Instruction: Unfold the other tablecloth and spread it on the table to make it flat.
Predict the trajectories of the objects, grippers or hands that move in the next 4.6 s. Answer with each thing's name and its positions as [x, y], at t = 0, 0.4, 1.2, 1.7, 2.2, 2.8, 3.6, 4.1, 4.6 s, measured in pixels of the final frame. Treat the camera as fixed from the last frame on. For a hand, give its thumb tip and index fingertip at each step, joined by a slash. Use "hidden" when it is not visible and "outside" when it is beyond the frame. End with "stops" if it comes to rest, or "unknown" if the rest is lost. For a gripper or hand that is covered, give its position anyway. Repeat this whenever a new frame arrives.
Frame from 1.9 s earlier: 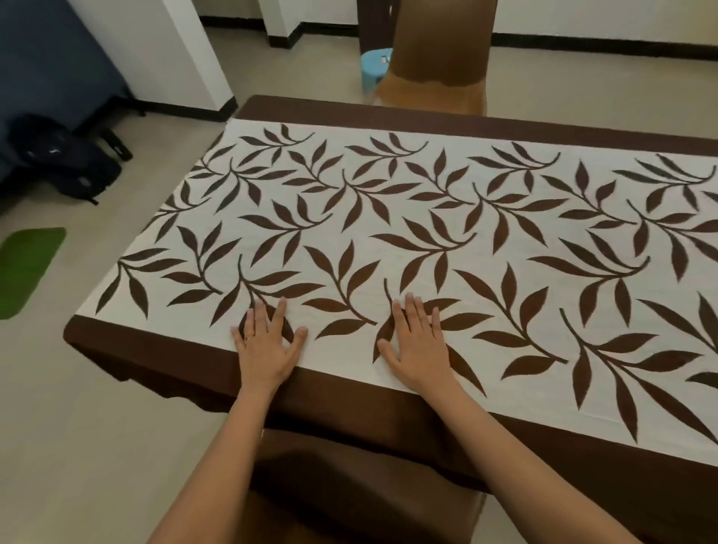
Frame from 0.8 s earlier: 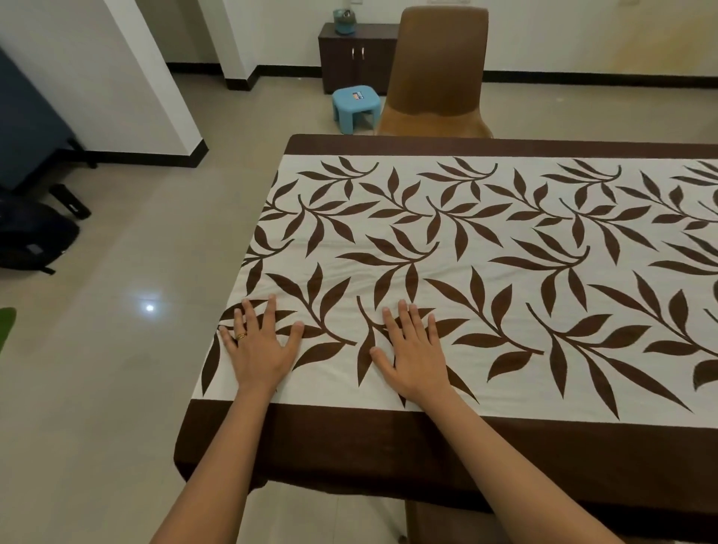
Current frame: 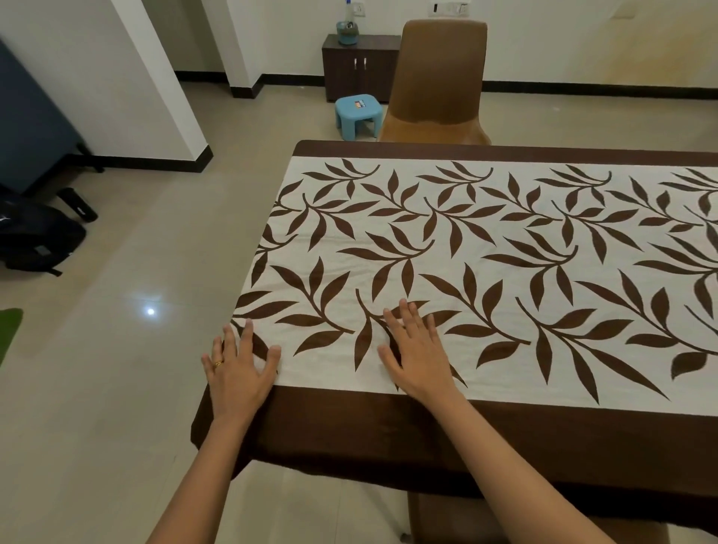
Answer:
left hand: [276, 347]/[247, 323] [269, 356]/[242, 326] [417, 404]/[390, 354] [633, 458]/[577, 391] outside outside outside outside outside
right hand: [382, 341]/[390, 306] [382, 369]/[392, 329] [476, 414]/[486, 366] outside/[714, 397] outside outside outside outside outside

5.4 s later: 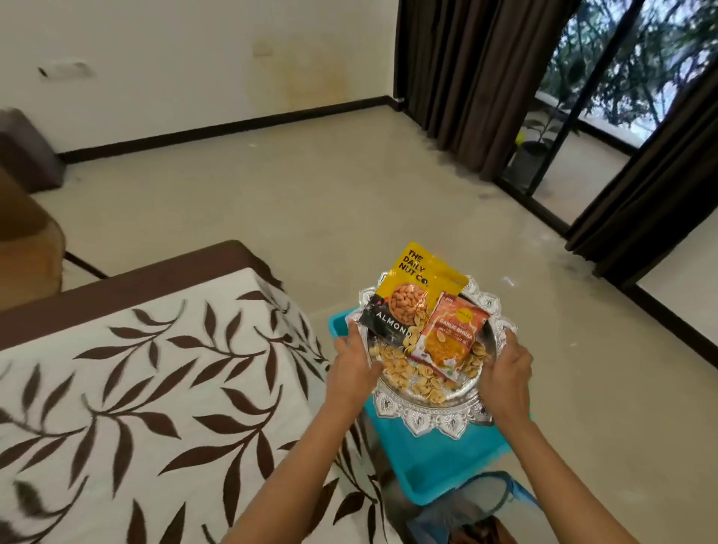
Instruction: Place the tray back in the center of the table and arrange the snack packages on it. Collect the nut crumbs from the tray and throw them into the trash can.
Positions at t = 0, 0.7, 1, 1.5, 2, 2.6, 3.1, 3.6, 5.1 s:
ornate silver tray: [432, 357] outside outside outside outside stops
yellow almond packet: [412, 295] [412, 295] [412, 295] [412, 295] hidden hidden hidden outside hidden
orange-pink snack packet: [450, 333] [450, 333] [450, 333] [450, 333] outside hidden outside [41, 518] outside
large handful of nut crumbs: [413, 375] [413, 375] [413, 375] [413, 375] [413, 375] [413, 375] [413, 375] [413, 375] outside
left hand: [383, 356]/[350, 316] outside outside outside outside unknown
right hand: [490, 360]/[508, 333] [42, 438]/[57, 385] outside outside outside outside outside [151, 453]/[167, 429] outside

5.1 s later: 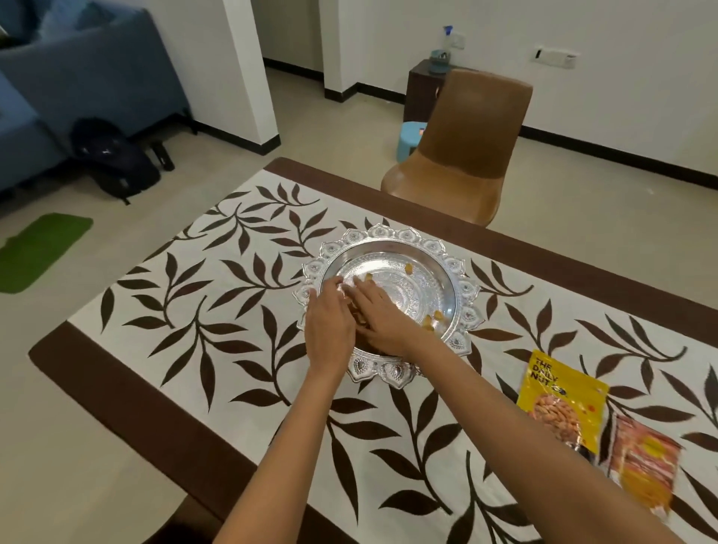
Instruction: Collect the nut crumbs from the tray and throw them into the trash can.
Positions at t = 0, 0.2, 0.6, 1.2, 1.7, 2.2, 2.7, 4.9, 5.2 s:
large handful of nut crumbs: [357, 320] [358, 323] [362, 285] [362, 286] [328, 284] [329, 282] [342, 285] [614, 472] outside
left hand: [336, 291]/[338, 280] [335, 289]/[340, 279] [342, 265]/[370, 264] [355, 272]/[363, 262] [318, 270]/[332, 259] [319, 270]/[333, 260] [324, 270]/[343, 261] unknown
right hand: [345, 317]/[347, 289] [348, 313]/[349, 303] [366, 266]/[356, 271] [394, 255]/[378, 251] [337, 328]/[341, 284] [348, 319]/[341, 300] [384, 266]/[382, 277] [639, 453]/[629, 421] unknown

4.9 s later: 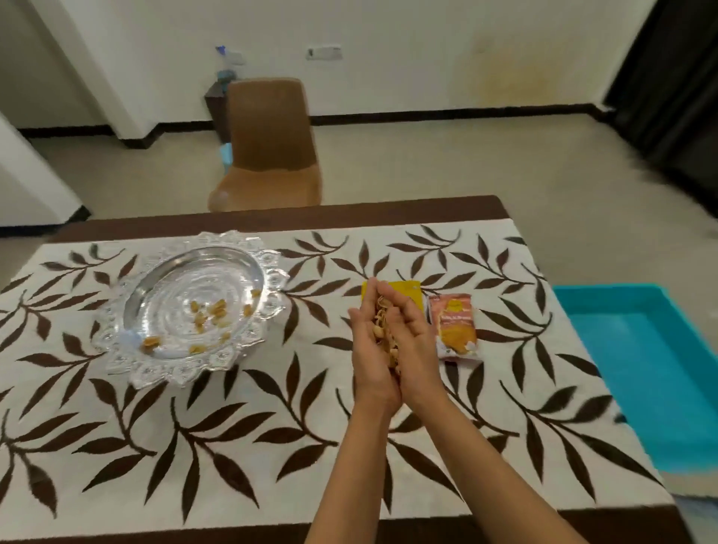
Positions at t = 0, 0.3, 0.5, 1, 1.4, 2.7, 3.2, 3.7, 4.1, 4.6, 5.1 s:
large handful of nut crumbs: [385, 331] [545, 477] outside outside outside hidden hidden hidden hidden hidden hidden
small handful of nut crumbs: [208, 315] [208, 315] [208, 315] [208, 315] [208, 315] [208, 315] [208, 315] [208, 315] [208, 315] [185, 338] [180, 347]

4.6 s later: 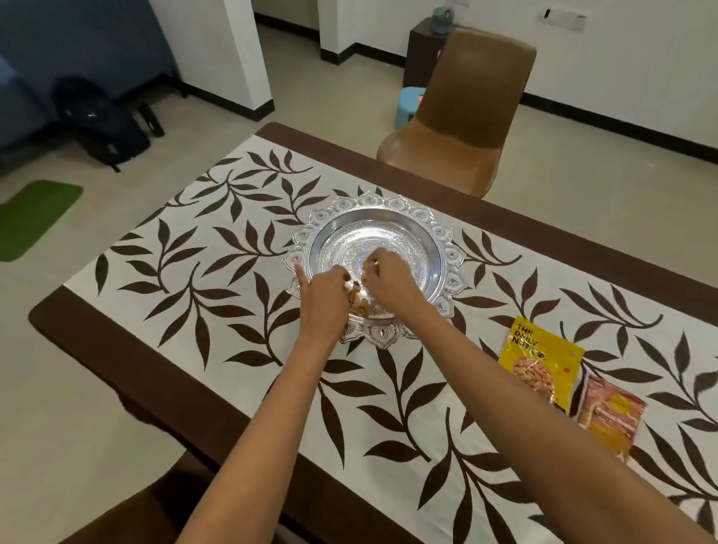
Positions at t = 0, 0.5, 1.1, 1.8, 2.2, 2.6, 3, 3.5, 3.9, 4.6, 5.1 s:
small handful of nut crumbs: [358, 297] [351, 304] [355, 284] [360, 258] [321, 263] [306, 269] [318, 274] [341, 264] [353, 267] [309, 272] [310, 270]
left hand: [334, 283]/[343, 276] [318, 287]/[324, 254] [317, 278]/[323, 254] [359, 240]/[365, 234] [312, 243]/[324, 239] [296, 251]/[309, 246] [310, 259]/[322, 251] [349, 242]/[353, 244] [356, 251]/[356, 251] [305, 251]/[315, 248] [306, 251]/[317, 247]
right hand: [371, 263]/[369, 264] [339, 277]/[334, 277] [333, 291]/[339, 284] [363, 223]/[347, 226] [388, 264]/[399, 260] [333, 288]/[344, 270] [343, 250]/[351, 259] [332, 237]/[334, 248] [341, 215]/[341, 224] [361, 279]/[342, 271] [380, 294]/[376, 292]

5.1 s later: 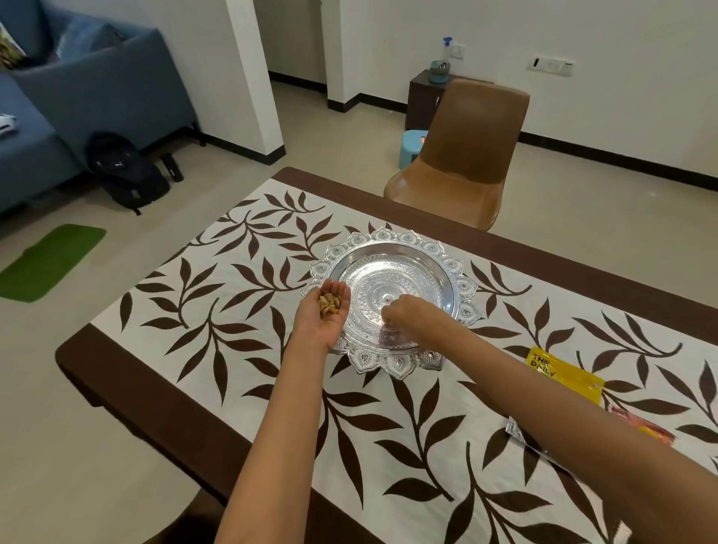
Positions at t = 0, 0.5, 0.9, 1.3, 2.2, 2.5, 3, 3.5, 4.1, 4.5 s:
small handful of nut crumbs: [329, 304] [364, 303] [342, 310] [312, 318] [359, 326] [529, 423] outside hidden outside outside
left hand: [324, 286]/[336, 281] [371, 283]/[382, 285] [339, 289]/[347, 289] [308, 298]/[314, 295] [364, 307]/[372, 308] [537, 399]/[552, 406] outside unknown
right hand: [396, 326]/[392, 323] [374, 290]/[360, 291] [406, 306]/[400, 301] [389, 332]/[380, 332] [401, 348]/[395, 343] [578, 436]/[578, 431] outside unknown

